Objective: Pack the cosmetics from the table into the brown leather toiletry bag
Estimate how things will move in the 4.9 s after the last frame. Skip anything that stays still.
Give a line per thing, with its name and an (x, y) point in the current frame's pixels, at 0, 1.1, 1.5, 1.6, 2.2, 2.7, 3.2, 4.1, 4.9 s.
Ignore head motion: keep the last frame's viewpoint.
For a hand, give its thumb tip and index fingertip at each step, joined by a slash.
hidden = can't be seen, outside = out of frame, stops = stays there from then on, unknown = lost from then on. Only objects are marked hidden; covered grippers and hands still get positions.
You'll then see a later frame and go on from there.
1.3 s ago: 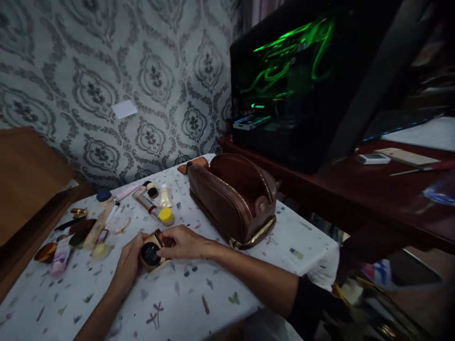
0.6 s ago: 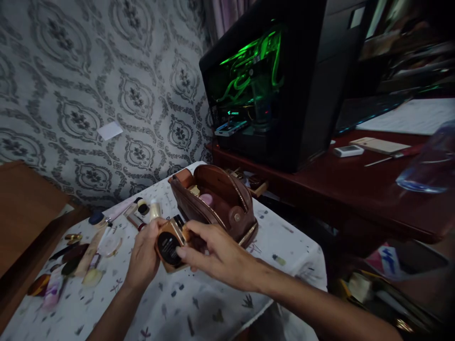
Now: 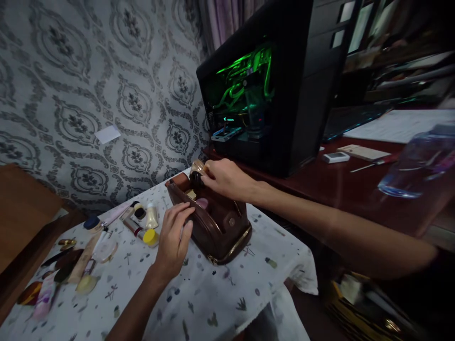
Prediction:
left hand: (188, 220)/(195, 211) (190, 228)/(193, 211) stops

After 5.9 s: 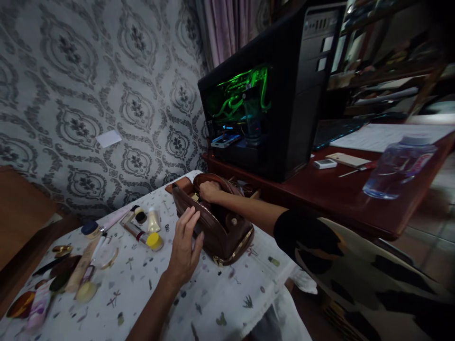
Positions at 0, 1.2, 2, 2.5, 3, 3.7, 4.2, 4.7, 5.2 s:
round pink powder compact: (105, 255) (105, 255) (105, 255) (105, 255) (105, 255) (143, 280) (141, 286) (144, 291) (142, 275)
left hand: (199, 232)/(200, 212) (174, 249)/(176, 229) (118, 253)/(112, 244) (99, 252)/(98, 247) unknown

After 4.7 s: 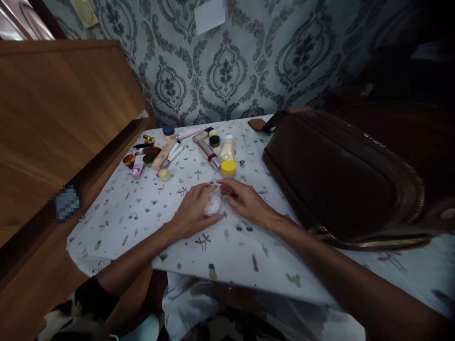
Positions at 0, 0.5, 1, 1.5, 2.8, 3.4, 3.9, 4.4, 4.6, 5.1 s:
round pink powder compact: (212, 204) (234, 186) (230, 186) (234, 178) (252, 193) (243, 203) (251, 205) (252, 211) (259, 220) hidden
left hand: (222, 214)/(218, 189) (217, 178)/(222, 174) (205, 172)/(218, 176) (229, 195)/(219, 176) (221, 183)/(210, 180) unknown
right hand: (228, 197)/(215, 183) (223, 182)/(216, 187) (215, 197)/(216, 190) (233, 174)/(233, 197) (222, 189)/(217, 182) (204, 222)/(211, 184) (213, 219)/(211, 182) (212, 230)/(210, 194) (219, 231)/(212, 196) (416, 236)/(374, 157)

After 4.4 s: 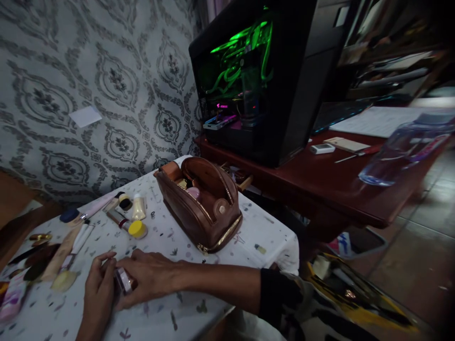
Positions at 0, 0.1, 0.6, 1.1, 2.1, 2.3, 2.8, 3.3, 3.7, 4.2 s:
round pink powder compact: (125, 279) (126, 287) (166, 238) (196, 209) (200, 180) (197, 185) (193, 189) (194, 189) (197, 189) (199, 187)
left hand: (117, 258)/(113, 256) (116, 258)/(111, 258) (150, 194)/(155, 187) (188, 188)/(189, 197) (192, 200)/(192, 204) (191, 205)/(190, 208) unknown
right hand: (111, 323)/(113, 274) (122, 316)/(114, 276) (173, 251)/(157, 212) (202, 216)/(188, 187) (206, 183)/(196, 166) (199, 187)/(196, 177) (192, 192)/(194, 183) (192, 195)/(194, 187) (195, 194)/(196, 186) (196, 193)/(197, 186)

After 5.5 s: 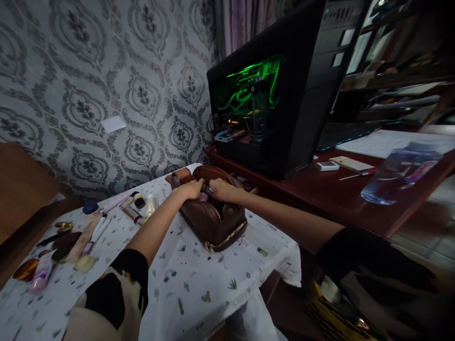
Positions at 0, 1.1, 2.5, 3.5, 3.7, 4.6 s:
beige foundation tube: (82, 241) (82, 241) (82, 241) (92, 230) (104, 226) (107, 230)
lip gloss with white cap: (90, 243) (90, 243) (90, 243) (99, 229) (113, 227) (113, 233)
slim white cosmetic tube: (100, 230) (100, 230) (100, 230) (100, 230) (122, 227) (121, 227)
round pale yellow balm: (85, 263) (85, 263) (85, 263) (85, 263) (93, 261) (116, 259)
left hand: (204, 195)/(204, 187) (191, 200)/(198, 195) (114, 248)/(116, 237) (93, 246)/(98, 235) (90, 241)/(96, 234) (83, 241)/(79, 235)

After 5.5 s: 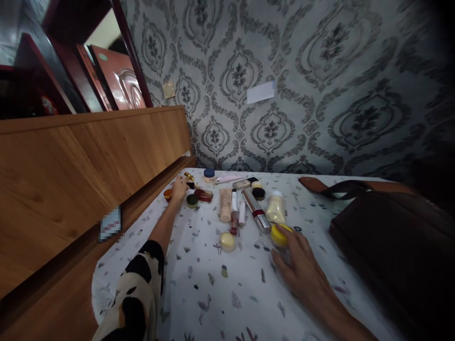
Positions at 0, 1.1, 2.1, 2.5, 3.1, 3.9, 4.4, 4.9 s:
dark red bottle with white label: (203, 195) (207, 199) (210, 217) (210, 217) (210, 217) (212, 222) (216, 225) (221, 229)
small jar with dark green lid: (192, 200) hidden hidden (194, 202) (199, 206) stops
round pale yellow balm: (227, 242) (227, 242) (227, 242) (227, 242) (227, 242) (227, 242) (232, 228) (231, 229)
left hand: (190, 182)/(186, 179) (205, 188)/(202, 192) (196, 198)/(199, 198) (196, 203)/(196, 197) (198, 206)/(198, 199) (204, 210)/(207, 211) (231, 235)/(232, 220) (224, 221)/(225, 217)

